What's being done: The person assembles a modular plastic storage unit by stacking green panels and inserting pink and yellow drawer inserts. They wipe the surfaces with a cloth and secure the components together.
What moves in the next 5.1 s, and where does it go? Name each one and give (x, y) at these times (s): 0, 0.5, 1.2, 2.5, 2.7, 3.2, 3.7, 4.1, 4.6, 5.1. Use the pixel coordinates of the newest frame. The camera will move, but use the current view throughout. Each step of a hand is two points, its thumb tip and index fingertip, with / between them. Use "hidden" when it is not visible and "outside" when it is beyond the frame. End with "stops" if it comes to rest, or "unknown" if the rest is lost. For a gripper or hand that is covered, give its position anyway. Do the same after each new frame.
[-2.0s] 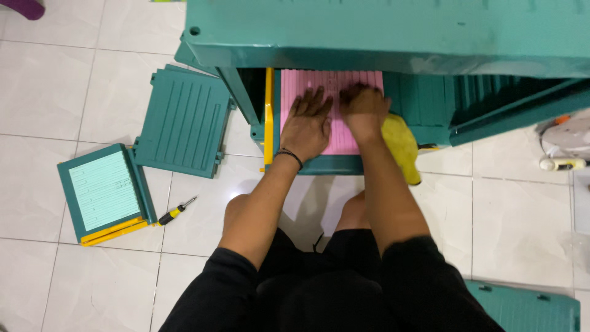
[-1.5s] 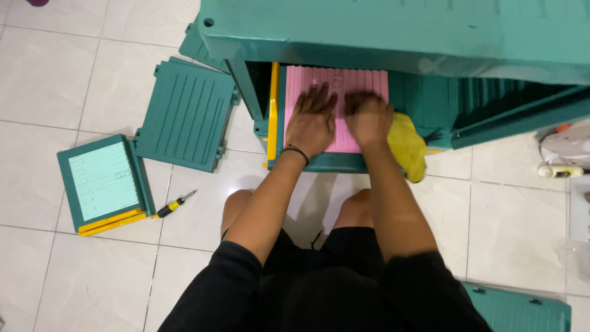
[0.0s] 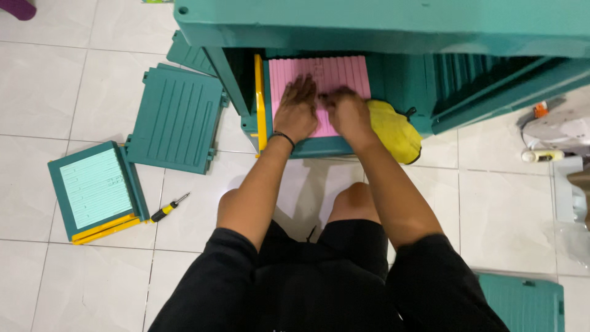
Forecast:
yellow cleaning cloth: (395, 132) (392, 153) (339, 165) (320, 165) (312, 160) (309, 167) (317, 153) (306, 165) (314, 152) (311, 169)
pink and green door with yellow handle: (318, 100) (325, 103) (325, 95) (323, 96) (324, 97) (326, 96) (323, 97) (328, 98) (327, 94) (330, 92)
left hand: (312, 109)/(315, 84) (293, 112)/(293, 86) (295, 113)/(294, 91) (294, 114)/(293, 93) (294, 115)/(294, 94) (296, 116)/(296, 95) (292, 113)/(293, 90) (291, 119)/(294, 92) (289, 120)/(282, 81) (290, 118)/(273, 75)
right hand: (325, 101)/(326, 100) (336, 119)/(335, 116) (328, 113)/(328, 109) (316, 108)/(316, 107) (321, 134)/(323, 135) (308, 90)/(311, 88) (300, 71)/(299, 70) (312, 139)/(310, 137) (302, 68)/(304, 63) (304, 119)/(303, 116)

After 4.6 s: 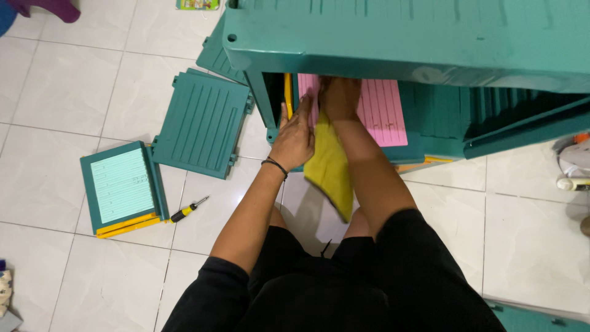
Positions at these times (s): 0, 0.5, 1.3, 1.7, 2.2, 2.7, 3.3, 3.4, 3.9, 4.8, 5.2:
yellow cleaning cloth: (330, 166) (326, 184) (330, 167) (323, 193) (375, 219) (326, 176) (324, 183) (323, 184) (329, 176) (333, 172) (334, 165)
pink and green door with yellow handle: (350, 113) (354, 111) (354, 113) (359, 119) (365, 111) (358, 111) (354, 109) stops
left hand: (308, 134)/(305, 95) (310, 132)/(298, 88) (311, 134)/(297, 91) (312, 133)/(310, 94) (323, 174)/(299, 142) (306, 154)/(307, 130) stops
right hand: (326, 82)/(328, 77) (323, 133)/(322, 130) (321, 98)/(325, 99) (341, 196)/(341, 194) (392, 198)/(392, 194) (326, 129)/(326, 129) (327, 134)/(326, 135) (327, 148)/(326, 150) (319, 115)/(319, 115) (311, 118)/(315, 115) (314, 110)/(315, 102)

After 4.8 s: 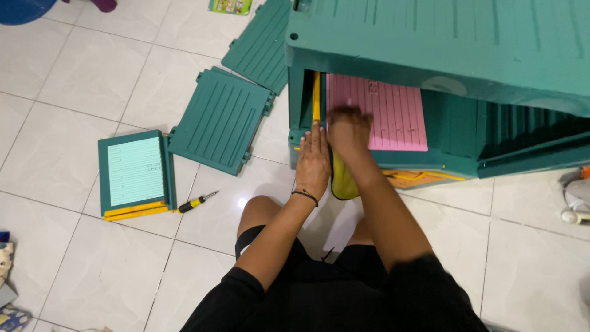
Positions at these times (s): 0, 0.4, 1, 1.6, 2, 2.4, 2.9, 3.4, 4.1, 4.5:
yellow cleaning cloth: (343, 177) (343, 172) (346, 180) (411, 221) (423, 231) (410, 205) stops
pink and green door with yellow handle: (373, 114) (375, 116) (377, 114) (400, 109) (391, 118) (386, 148) (395, 215) (398, 153) (388, 129) (385, 119)
left hand: (319, 151)/(319, 127) (320, 153)/(321, 129) (322, 148)/(322, 125) (338, 174)/(313, 147) (338, 152)/(337, 153) (312, 185)/(310, 180) (308, 194)/(308, 166) (324, 114)/(309, 82) (320, 81)/(306, 53) (291, 125)/(289, 105)
right hand: (329, 122)/(333, 120) (332, 115)/(334, 108) (335, 123)/(336, 122) (473, 249)/(470, 245) (446, 275)/(455, 274) (459, 259)/(460, 251) (427, 208)/(438, 184) (424, 170)/(442, 148) (413, 149)/(430, 130) (414, 145)/(432, 124)

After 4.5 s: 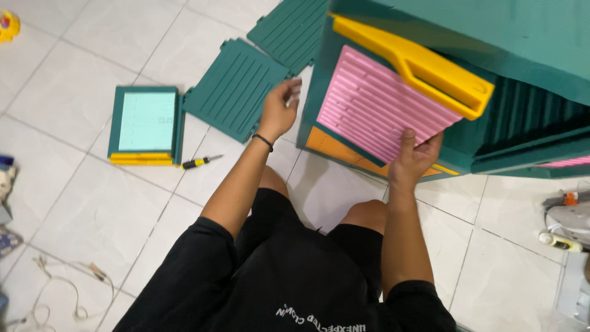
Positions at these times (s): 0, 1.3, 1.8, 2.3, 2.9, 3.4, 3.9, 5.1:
pink and green door with yellow handle: (387, 101) (393, 107) (381, 102) (379, 98) (371, 100) (368, 102) (374, 97) (381, 88)
left hand: (300, 96)/(302, 75) (307, 109)/(305, 88) (307, 105)/(305, 87) (335, 30)/outside (326, 33)/(316, 7) (334, 28)/(322, 7) (339, 25)/outside (366, 28)/outside
right hand: (408, 128)/(429, 114) (413, 142)/(427, 132) (400, 134)/(415, 124) (414, 136)/(431, 122) (364, 25)/outside (364, 30)/outside (371, 16)/outside (415, 52)/(430, 5)

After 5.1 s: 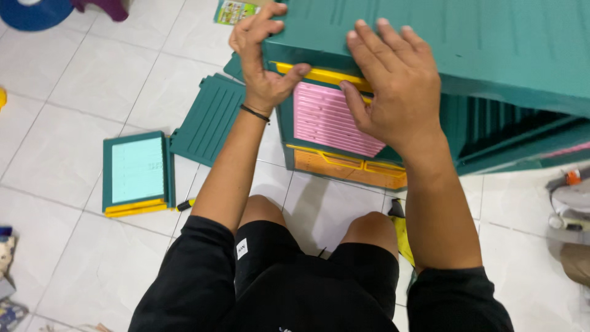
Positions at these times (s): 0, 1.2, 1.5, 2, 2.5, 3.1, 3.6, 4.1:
pink and green door with yellow handle: (339, 115) (362, 127) (359, 131) (349, 125) (351, 124) (362, 129) (362, 128) (355, 134)
pink and green door with yellow handle: (544, 155) (575, 218) (486, 190) (464, 156) (465, 156) (460, 157) stops
left hand: (314, 67)/(281, 26) (383, 124)/(360, 98) (381, 131)/(358, 104) (385, 127)/(365, 111) (379, 121)/(363, 111) (414, 133)/(442, 67) (413, 128)/(441, 71) (422, 121)/(438, 65)
right hand: (358, 84)/(359, 46) outside (540, 230)/(567, 193) (443, 126)/(454, 110) (451, 122)/(460, 115) (451, 134)/(478, 85) (449, 131)/(478, 92) (473, 88)/(471, 84)

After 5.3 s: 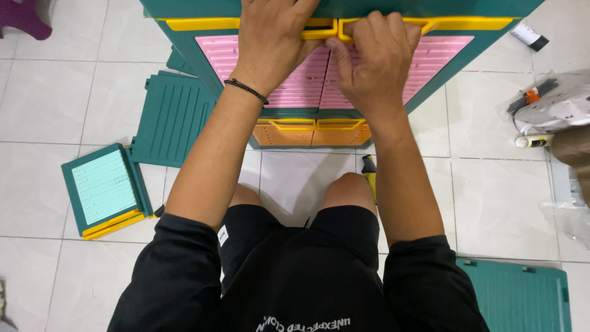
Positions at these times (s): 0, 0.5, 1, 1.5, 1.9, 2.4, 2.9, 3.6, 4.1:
pink and green door with yellow handle: hidden (271, 72) (272, 69) (253, 85) stops
pink and green door with yellow handle: (392, 71) (393, 71) (393, 64) (381, 62) stops
right hand: (329, 41)/(350, 43) (329, 40)/(344, 32) (340, 32)/(348, 19) outside outside unknown

